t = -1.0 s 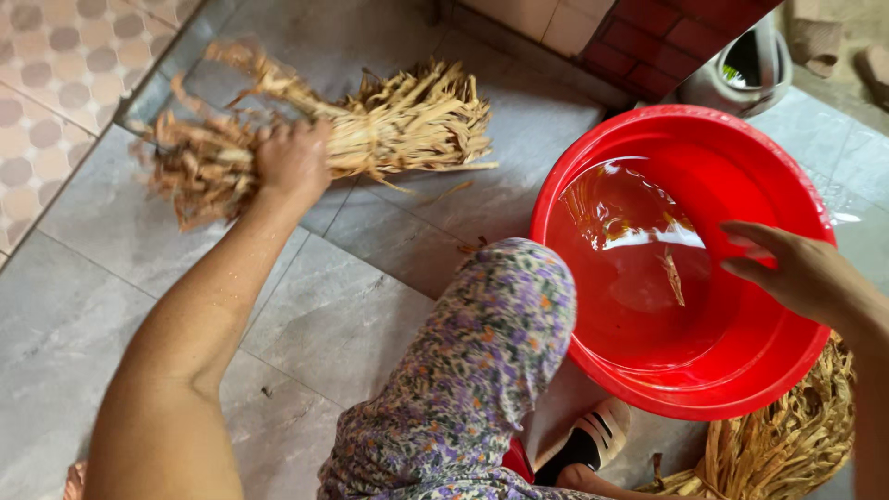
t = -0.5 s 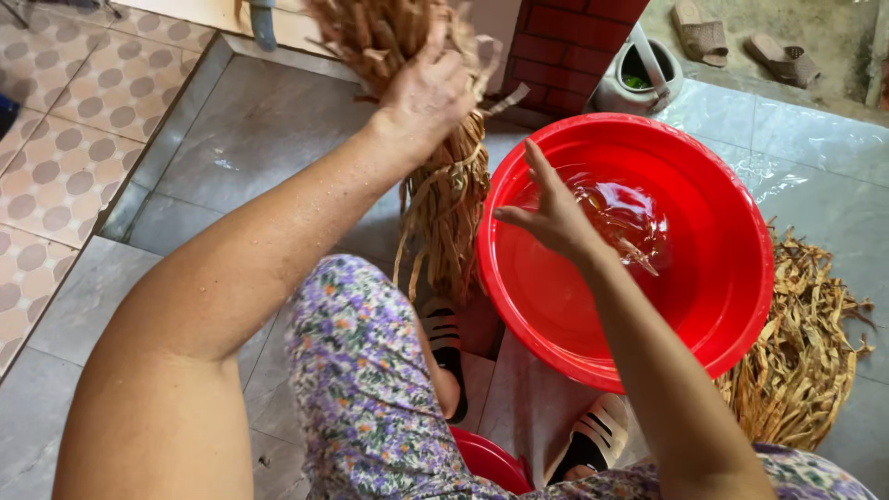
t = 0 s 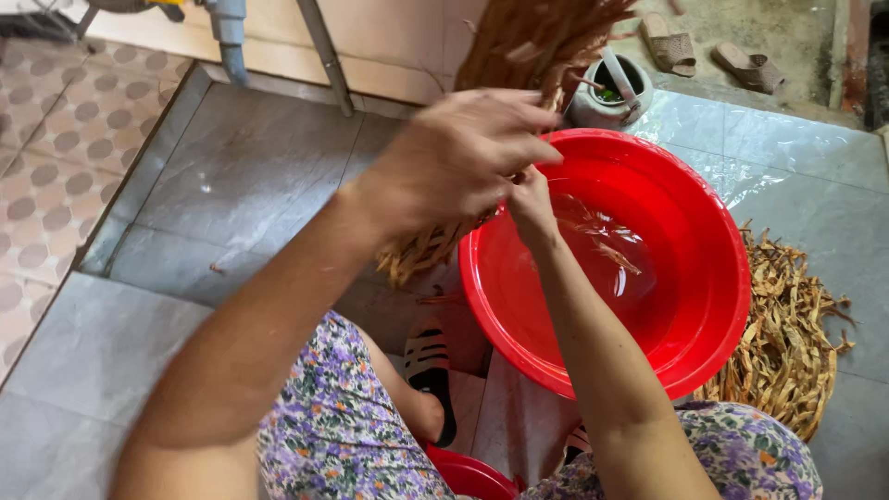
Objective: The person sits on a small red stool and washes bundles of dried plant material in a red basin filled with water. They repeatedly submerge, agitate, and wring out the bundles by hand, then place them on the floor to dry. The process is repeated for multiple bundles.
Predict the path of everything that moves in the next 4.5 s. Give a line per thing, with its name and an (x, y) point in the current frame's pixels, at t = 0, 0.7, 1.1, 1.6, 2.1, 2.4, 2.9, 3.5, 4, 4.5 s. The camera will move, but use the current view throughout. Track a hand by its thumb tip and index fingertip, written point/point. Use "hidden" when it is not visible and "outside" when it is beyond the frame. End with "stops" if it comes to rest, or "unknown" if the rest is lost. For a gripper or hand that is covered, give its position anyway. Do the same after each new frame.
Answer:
tied bundle of dried plant strips: (497, 125) (470, 130) (455, 147) (442, 146) (438, 148) (456, 143) (458, 147) (463, 145) (462, 145) (514, 157)
left hand: (511, 172)/(534, 154) (483, 151)/(479, 124) (467, 138)/(467, 113) (465, 116)/(454, 122) (456, 116)/(447, 111) (480, 153)/(464, 117) (481, 149)/(455, 110) (489, 149)/(465, 112) (474, 158)/(471, 114) (505, 207)/(479, 94)
right hand: (488, 173)/(490, 157) (483, 188)/(478, 157) (487, 157)/(495, 164) (477, 178)/(476, 173) (487, 171)/(490, 169) (484, 178)/(483, 175) (495, 169)/(493, 171) (493, 175)/(501, 167) (515, 168)/(502, 144) (553, 133)/(552, 111)

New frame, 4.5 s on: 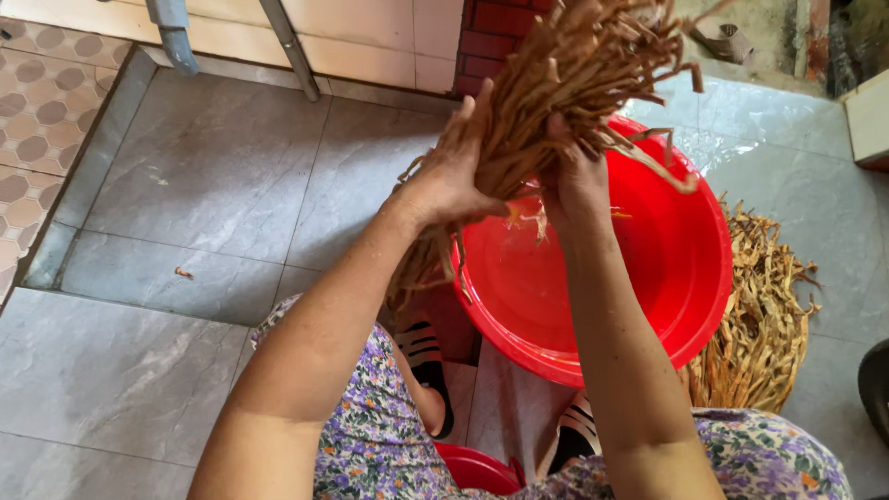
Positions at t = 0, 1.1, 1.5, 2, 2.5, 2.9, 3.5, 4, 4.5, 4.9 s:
tied bundle of dried plant strips: (514, 146) (455, 118) (453, 122) (458, 128) (461, 133) (470, 138) (467, 144) (486, 156) (460, 143) (427, 125)
left hand: (503, 199)/(476, 76) (495, 118)/(453, 57) (494, 116)/(450, 64) (496, 131)/(466, 81) (492, 141)/(469, 84) (506, 152)/(482, 93) (482, 164)/(456, 109) (504, 193)/(488, 91) (490, 144)/(473, 111) (451, 104)/(424, 69)
right hand: (559, 122)/(556, 96) (455, 161)/(464, 162) (469, 170)/(474, 159) (464, 179)/(461, 166) (478, 183)/(486, 174) (475, 187)/(478, 180) (490, 183)/(487, 187) (493, 185)/(486, 181) (504, 184)/(505, 166) (544, 169)/(503, 162)

